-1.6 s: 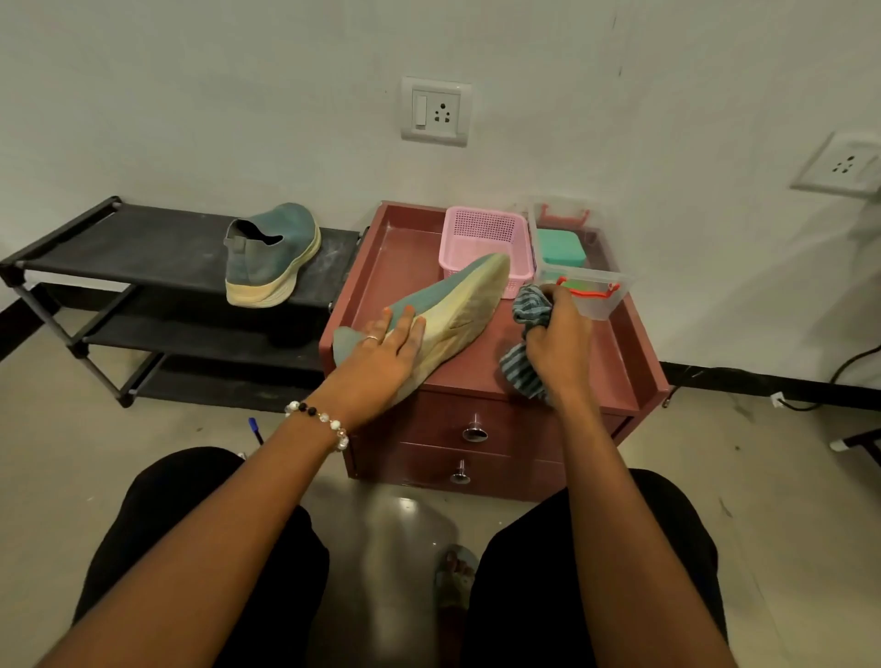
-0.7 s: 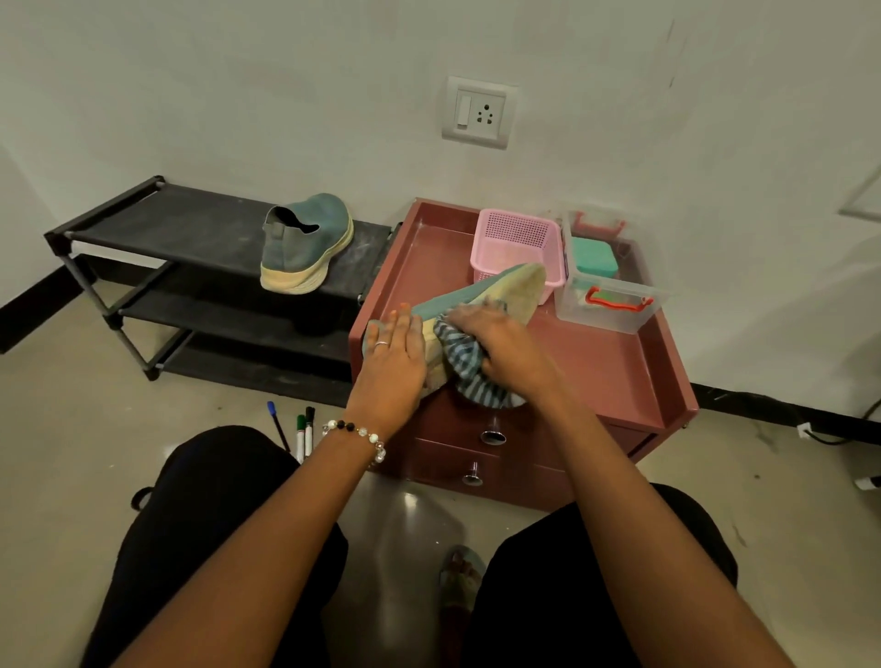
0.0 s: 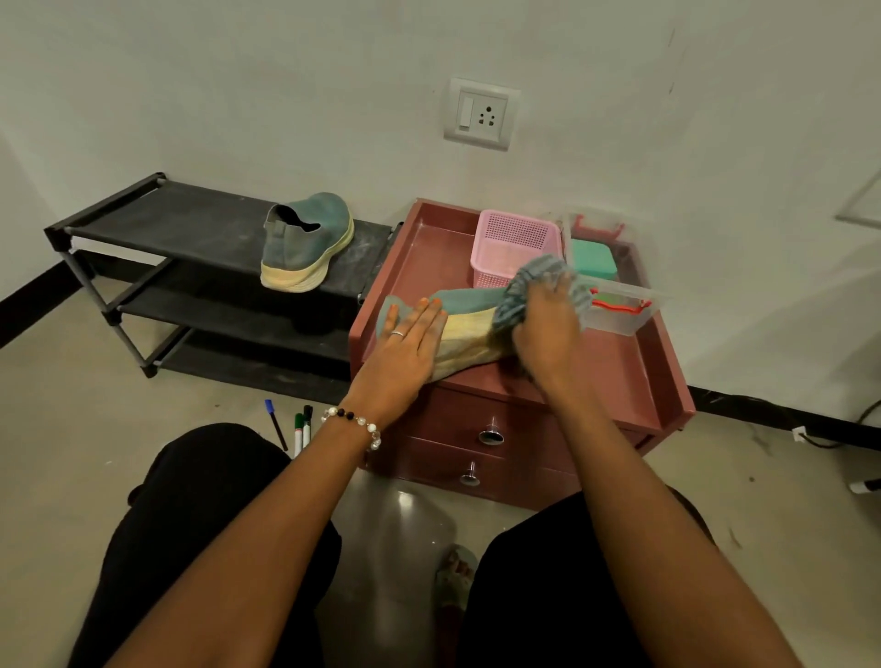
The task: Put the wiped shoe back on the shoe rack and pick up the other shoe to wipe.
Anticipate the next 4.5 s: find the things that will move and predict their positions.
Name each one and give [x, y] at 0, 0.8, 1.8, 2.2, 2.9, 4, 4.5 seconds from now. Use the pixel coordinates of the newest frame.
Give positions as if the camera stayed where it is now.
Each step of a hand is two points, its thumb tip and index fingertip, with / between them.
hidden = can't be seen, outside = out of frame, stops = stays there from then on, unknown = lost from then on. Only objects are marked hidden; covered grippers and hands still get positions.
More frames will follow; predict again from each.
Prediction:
blue slip-on shoe with cream sole: [468, 328] [486, 319] [488, 317] [507, 304] [488, 314] [512, 334] [500, 351]
blue checked towel: [537, 289] [559, 309] [572, 295] [486, 321] [577, 314] [644, 338] [522, 372]
left hand: [400, 369]/[433, 315] [440, 376]/[451, 305] [451, 380]/[442, 297] [432, 379]/[430, 298] [437, 383]/[441, 303] [446, 397]/[463, 321] [443, 411]/[463, 348]
right hand: [539, 321]/[542, 285] [560, 321]/[562, 289] [571, 319]/[575, 288] [472, 361]/[450, 300] [600, 306]/[588, 280] [685, 330]/[685, 303] [524, 355]/[501, 326]

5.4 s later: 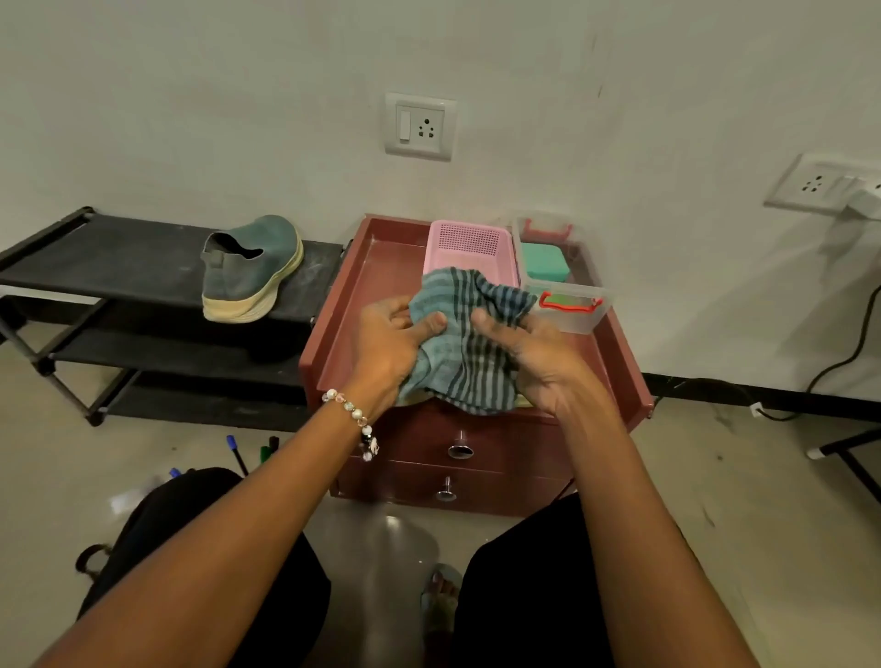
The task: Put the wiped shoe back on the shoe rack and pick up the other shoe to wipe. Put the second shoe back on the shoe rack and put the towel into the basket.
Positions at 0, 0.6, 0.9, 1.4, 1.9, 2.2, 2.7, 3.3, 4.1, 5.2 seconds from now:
blue slip-on shoe with cream sole: [420, 395] [420, 395] [463, 369] [420, 366] [376, 371] [208, 261] [121, 215] [152, 247] [173, 260] [173, 260]
blue checked towel: [465, 340] [586, 360] [594, 375] [594, 375] [594, 375] [594, 375] hidden hidden [582, 365] [495, 330]
left hand: [446, 318]/[440, 308] [432, 314]/[432, 295] [422, 344]/[411, 323] [375, 353]/[369, 350] [336, 359]/[311, 373] [181, 266]/[197, 292] [144, 280]/[57, 228] [148, 296]/[101, 261] [408, 318]/[416, 313] [472, 300]/[451, 266]
right hand: [470, 321]/[472, 309] [587, 349]/[596, 323] [555, 320]/[558, 317] [386, 352]/[441, 343] [418, 361]/[414, 363] [278, 251]/[270, 258] [161, 213]/[147, 189] [165, 255]/[166, 241] [579, 336]/[570, 320] [509, 283]/[491, 291]

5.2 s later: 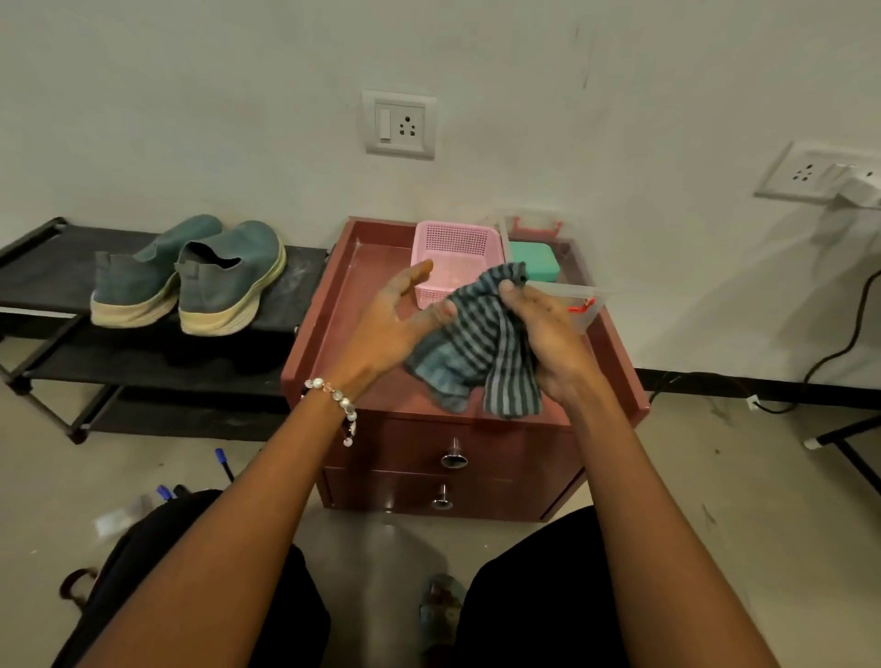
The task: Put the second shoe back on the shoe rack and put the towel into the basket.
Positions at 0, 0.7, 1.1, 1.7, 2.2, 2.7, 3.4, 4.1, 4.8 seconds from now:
blue checked towel: [482, 342] [398, 343] [409, 352] [430, 347] [433, 367] [415, 340] [419, 336] [433, 313] [457, 257]
left hand: [458, 307]/[436, 270] [368, 289]/[376, 298] [369, 301]/[374, 306] [352, 314]/[358, 306] [411, 338]/[408, 345] [402, 331]/[407, 325] [398, 344]/[397, 292] [408, 286]/[397, 291] [430, 250]/[443, 242]
right hand: [497, 288]/[478, 296] [474, 291]/[449, 331] [451, 306]/[426, 324] [472, 330]/[470, 315] [464, 319]/[450, 299] [439, 310]/[420, 344] [417, 353]/[415, 302] [430, 311]/[452, 294] [467, 247]/[471, 244]

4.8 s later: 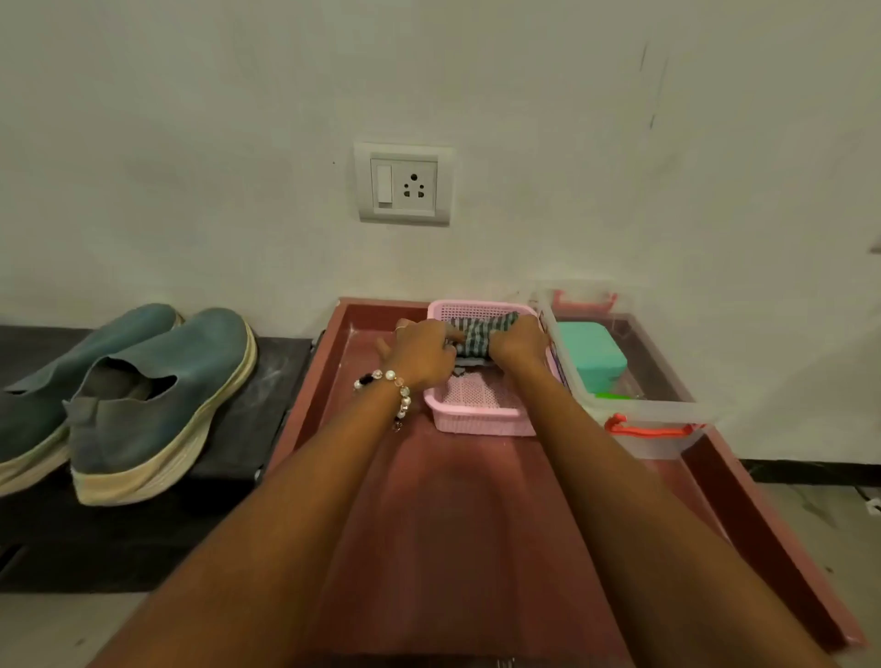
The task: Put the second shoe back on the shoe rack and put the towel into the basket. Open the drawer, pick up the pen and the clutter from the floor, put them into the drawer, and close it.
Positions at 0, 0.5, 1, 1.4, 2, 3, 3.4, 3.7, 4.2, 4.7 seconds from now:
red-brown drawer with metal knob: outside outside outside [504, 655] [490, 636] outside [531, 636] stops
white marker with black cap: [221, 665] [221, 665] [221, 665] [221, 665] [221, 665] [221, 665] [221, 665] [221, 665] [221, 665] [204, 663]
left hand: [448, 344]/[465, 330] [417, 362]/[438, 354] outside [453, 625]/[469, 628] outside/[462, 662] outside outside/[5, 663] outside outside outside
right hand: [497, 335]/[501, 329] [514, 340]/[508, 343] outside outside outside outside outside outside outside/[204, 662] outside

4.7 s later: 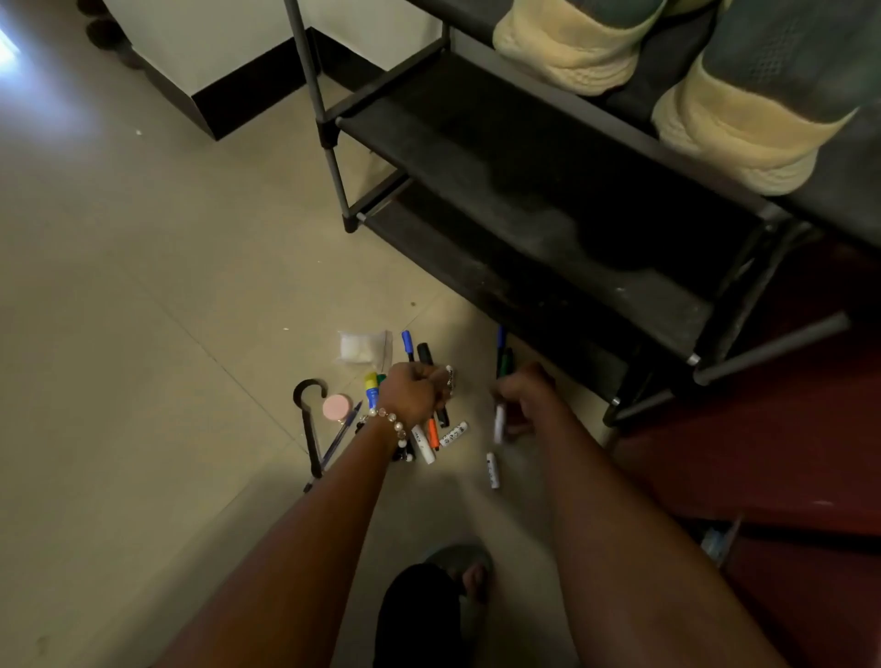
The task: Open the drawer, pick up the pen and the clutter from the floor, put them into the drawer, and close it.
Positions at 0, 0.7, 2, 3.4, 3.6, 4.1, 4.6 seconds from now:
white marker with green cap: [501, 404] [369, 363] [324, 368] outside outside outside outside
white marker with black cap: [514, 390] [504, 375] [312, 377] outside outside outside outside
all-black marker: [432, 381] [432, 381] [348, 381] outside outside outside outside
white marker with black cap: [421, 438] [421, 438] [409, 419] outside outside outside outside
left hand: [443, 372]/[450, 387] [397, 364]/[400, 380] [348, 368]/[357, 381] outside outside outside outside
right hand: [483, 401]/[496, 399] [490, 410]/[497, 404] [402, 433]/[419, 414] outside outside outside outside

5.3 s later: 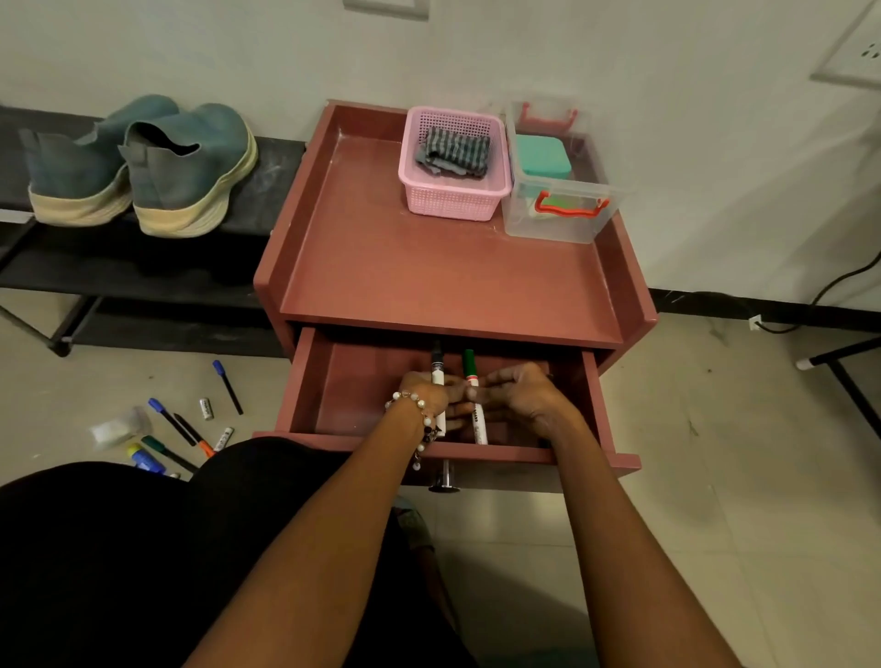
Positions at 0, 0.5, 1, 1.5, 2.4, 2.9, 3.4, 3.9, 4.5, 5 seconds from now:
white marker with green cap: [475, 397] [531, 423] [509, 414] [509, 414] [509, 414] hidden hidden hidden hidden hidden
white marker with black cap: [439, 387] [441, 396] [481, 396] [523, 419] [467, 407] hidden hidden hidden hidden hidden
black pen with blue cap: [227, 387] [227, 387] [227, 387] [227, 387] [227, 387] [225, 384] [115, 415] [116, 445] [87, 470] [44, 494]
black and orange pen: [195, 437] [195, 437] [195, 437] [195, 437] [195, 437] [195, 437] [195, 437] [186, 432] [103, 468] [41, 488]
black pen with blue cap: [172, 421] [172, 421] [172, 421] [172, 421] [172, 421] [172, 421] [172, 421] [172, 421] [166, 420] [58, 489]
left hand: [470, 389]/[467, 388] [442, 365]/[446, 379] [447, 373]/[454, 379] [446, 379]/[453, 382] [40, 270]/[50, 271] [115, 414]/[127, 410] [123, 403]/[138, 408] [133, 429]/[141, 437] [106, 459]/[112, 457] [60, 474]/[75, 478]
right hand: [468, 398]/[472, 394] [534, 395]/[537, 385] [473, 405]/[485, 395] [529, 398]/[533, 388] [127, 337]/[140, 344] [218, 389]/[224, 384] [139, 429]/[141, 424] [183, 444]/[191, 433] [172, 432]/[175, 429] [161, 464]/[174, 451]

